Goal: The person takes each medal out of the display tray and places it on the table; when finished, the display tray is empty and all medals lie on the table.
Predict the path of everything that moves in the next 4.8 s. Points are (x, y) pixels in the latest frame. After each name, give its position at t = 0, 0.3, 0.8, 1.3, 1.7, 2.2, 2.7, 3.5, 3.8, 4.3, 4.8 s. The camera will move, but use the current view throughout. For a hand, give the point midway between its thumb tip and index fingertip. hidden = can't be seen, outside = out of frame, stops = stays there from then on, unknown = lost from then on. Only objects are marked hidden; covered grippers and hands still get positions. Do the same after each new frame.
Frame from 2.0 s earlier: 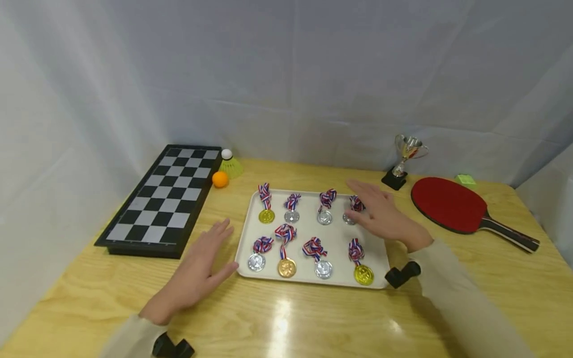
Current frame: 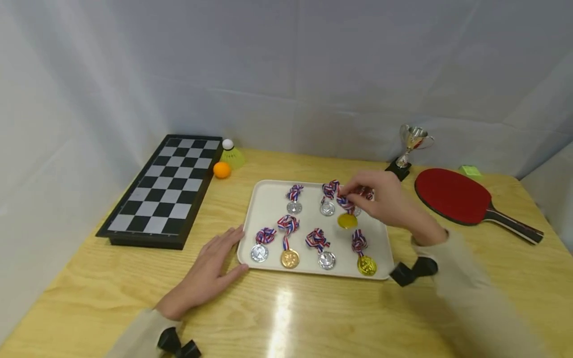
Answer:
gold medal with striped ribbon: (347, 215) (413, 265) (428, 266) (435, 261) stops
silver medal with striped ribbon: (294, 203) (294, 203) (294, 203) (294, 203) (294, 203) (291, 203) (310, 206) (462, 271) stops
right hand: (335, 196) (397, 236) (406, 234) (373, 203) (302, 192) (286, 195) (306, 198) (448, 253) (443, 249) (387, 195) (324, 187)

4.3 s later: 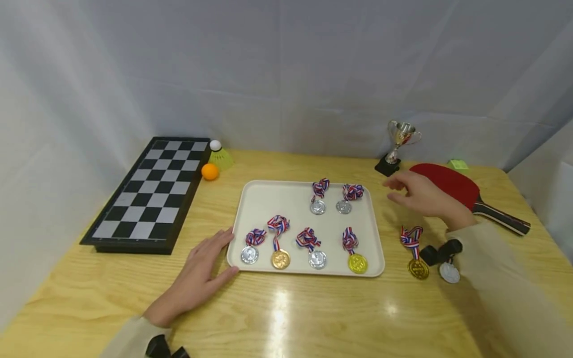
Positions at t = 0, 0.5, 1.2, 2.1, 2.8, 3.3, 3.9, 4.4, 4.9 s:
silver medal with striped ribbon: (318, 202) (318, 202) (315, 198) (427, 260) (488, 279) (490, 261) stops
silver medal with striped ribbon: (346, 202) (346, 202) (346, 202) (346, 202) (346, 202) (346, 202) (346, 202) (346, 203) (379, 201)
right hand: (376, 192) (314, 186) (308, 187) (432, 244) (470, 256) (456, 220) (359, 190) (339, 192) (375, 193)

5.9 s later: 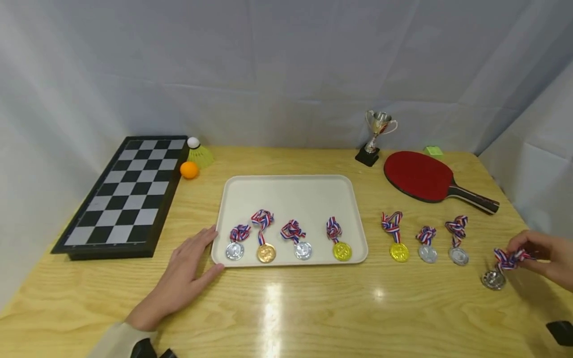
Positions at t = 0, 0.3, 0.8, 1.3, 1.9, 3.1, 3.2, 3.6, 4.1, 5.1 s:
silver medal with striped ribbon: (497, 272) (493, 259) (488, 246) stops
silver medal with striped ribbon: (235, 246) (235, 246) (235, 246) (235, 246) (235, 246) (356, 270) (373, 275) (408, 303) (403, 294) (403, 294)
right hand: (490, 253) (485, 242) (462, 217) (340, 208) (239, 232) (347, 256) (364, 260) (392, 281) (375, 241) (256, 227)

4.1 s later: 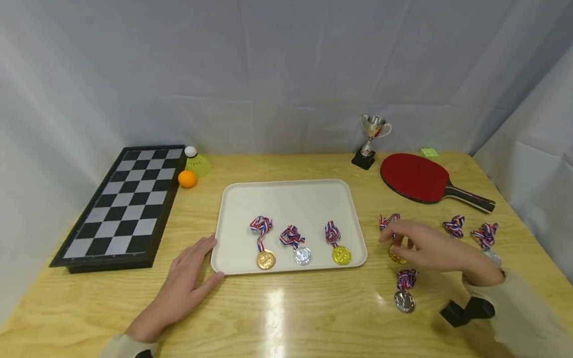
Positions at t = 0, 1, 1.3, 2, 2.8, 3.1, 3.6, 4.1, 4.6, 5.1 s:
bronze medal with striped ribbon: (264, 253) (262, 252) (271, 251) (444, 293) (435, 289) stops
silver medal with striped ribbon: (300, 251) (300, 251) (300, 251) (300, 251) (300, 251) (300, 251) (300, 251) (295, 251) (321, 242) (451, 272)
right hand: (373, 244) (255, 233) (270, 238) (438, 274) (428, 260) (397, 238) (301, 225) (279, 233) (318, 226) (440, 248)

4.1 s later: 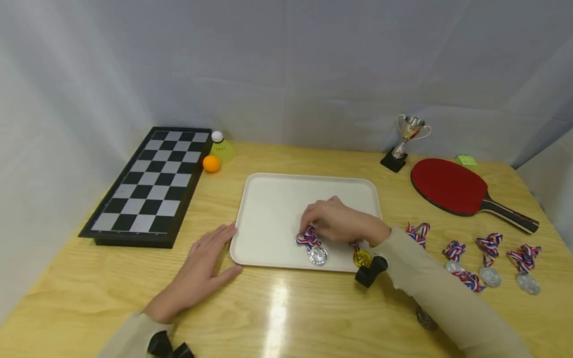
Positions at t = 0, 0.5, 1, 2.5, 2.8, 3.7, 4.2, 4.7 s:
silver medal with striped ribbon: (315, 250) (345, 245) (484, 294) (503, 318) stops
gold medal with striped ribbon: (361, 254) (361, 254) (361, 254) (361, 254) (361, 254) (362, 245) (476, 277) hidden
right hand: (300, 230) (342, 228) (473, 267) (408, 234) (359, 227) (362, 230) (475, 263) unknown

